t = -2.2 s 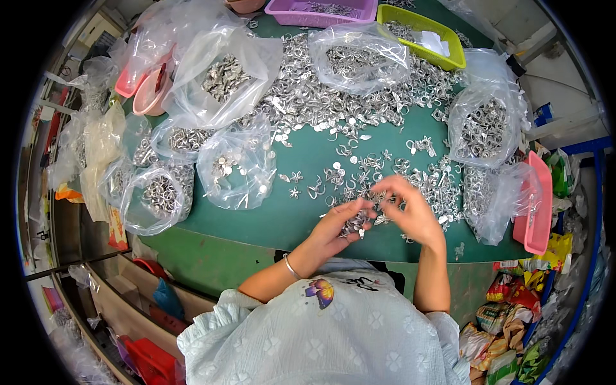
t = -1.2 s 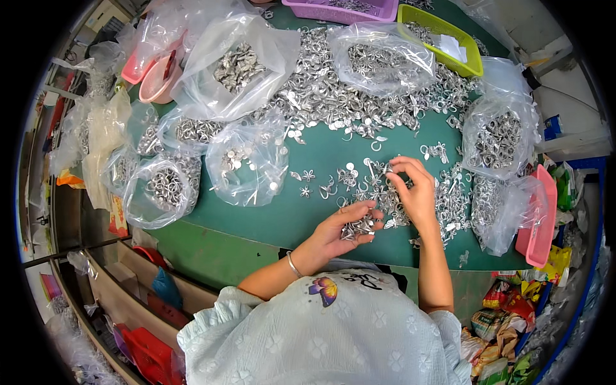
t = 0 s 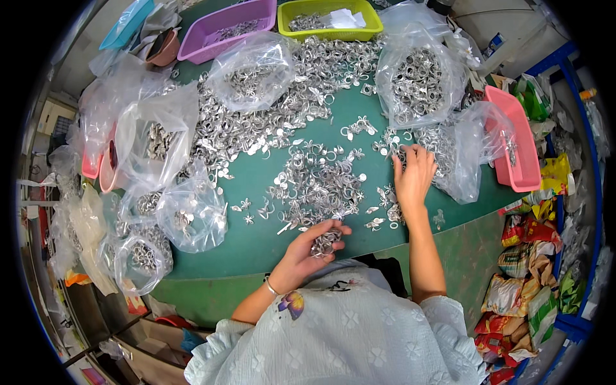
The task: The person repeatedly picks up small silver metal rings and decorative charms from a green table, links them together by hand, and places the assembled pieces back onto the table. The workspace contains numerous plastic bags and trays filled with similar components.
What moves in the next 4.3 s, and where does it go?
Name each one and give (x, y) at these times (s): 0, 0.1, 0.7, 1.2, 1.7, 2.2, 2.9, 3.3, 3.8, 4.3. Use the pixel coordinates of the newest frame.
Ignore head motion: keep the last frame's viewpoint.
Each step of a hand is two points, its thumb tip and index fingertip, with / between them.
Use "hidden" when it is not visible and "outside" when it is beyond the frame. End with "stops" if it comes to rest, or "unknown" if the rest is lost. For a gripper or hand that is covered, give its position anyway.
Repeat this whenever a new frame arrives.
bunch of silver rings: (325, 244) (332, 244) (344, 225) (345, 219) (334, 233) (330, 232) (331, 241) (318, 225) stops
left hand: (326, 224)/(336, 223) (335, 223)/(346, 219) (342, 205)/(356, 203) (340, 197)/(356, 197) (332, 213)/(348, 220) (320, 204)/(346, 202) (325, 227)/(345, 213) (308, 216)/(323, 189) (307, 212)/(319, 197) (313, 212)/(325, 204)
right hand: (397, 158)/(401, 154) (399, 161)/(403, 158) (385, 187)/(390, 182) (375, 163)/(377, 154) (371, 166)/(368, 157) (349, 195)/(342, 188) (338, 162)/(342, 155) (328, 204)/(328, 198) (330, 178)/(327, 171) (352, 149)/(354, 147)

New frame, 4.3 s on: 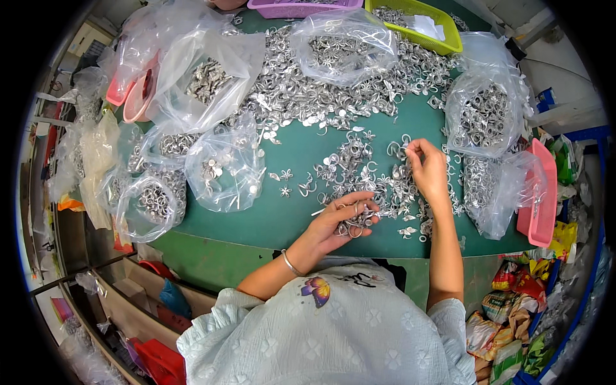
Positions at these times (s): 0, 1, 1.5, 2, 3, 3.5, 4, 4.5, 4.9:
bunch of silver rings: (355, 220) (352, 226) (356, 215) (353, 213) (331, 214) (339, 219) stops
left hand: (358, 205)/(370, 200) (360, 207)/(369, 201) (363, 201)/(368, 180) (366, 208)/(370, 202) (339, 195)/(352, 191) (339, 201)/(359, 197) (346, 212)/(361, 196) (348, 208)/(360, 194) (346, 207)/(360, 195)
right hand: (407, 154)/(409, 153) (403, 161)/(404, 159) (392, 182)/(389, 178) (387, 192)/(381, 183) (391, 188)/(387, 193) (368, 171)/(371, 163) (399, 165)/(400, 165) (379, 153)/(387, 151) (404, 161)/(405, 161)

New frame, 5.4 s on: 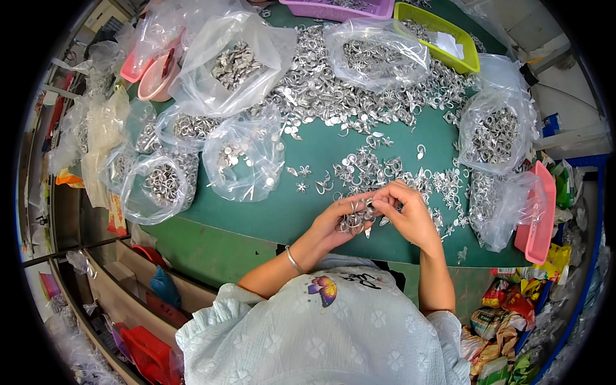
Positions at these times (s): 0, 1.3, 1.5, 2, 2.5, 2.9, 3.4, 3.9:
bunch of silver rings: (356, 218) (326, 246) (325, 245) (318, 245) (318, 248) (319, 244) stops
left hand: (359, 203)/(376, 194) (336, 239)/(342, 231) (333, 239)/(339, 231) (324, 238)/(332, 229) (325, 240)/(334, 230) (325, 237)/(335, 226) (329, 232)/(337, 221) (329, 232)/(338, 222)
right hand: (379, 201)/(379, 199) (348, 160)/(353, 160) (360, 158)/(362, 160) (351, 164)/(353, 171) (370, 143)/(366, 149) (358, 156)/(359, 145) (374, 143)/(375, 147) (316, 145)/(319, 133)

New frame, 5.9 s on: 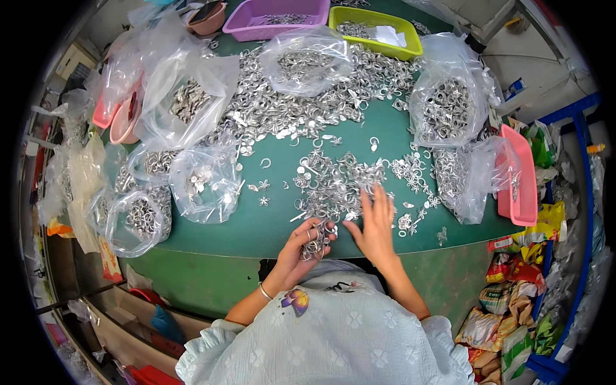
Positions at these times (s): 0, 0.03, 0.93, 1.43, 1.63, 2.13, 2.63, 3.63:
bunch of silver rings: (315, 244) (316, 244) (331, 255) (324, 254) (321, 252) (310, 241) (308, 242) (321, 242)
left hand: (314, 230)/(321, 222) (315, 230)/(322, 222) (337, 245)/(339, 245) (333, 248)/(333, 246) (333, 245)/(331, 245) (320, 228)/(318, 225) (318, 231)/(315, 229) (323, 224)/(334, 224)
right hand: (350, 221)/(363, 193) (347, 222)/(358, 193) (358, 193)/(359, 175) (370, 183)/(366, 176) (384, 180)/(382, 172) (369, 178)/(370, 178) (369, 212)/(369, 202) (353, 215)/(349, 213)

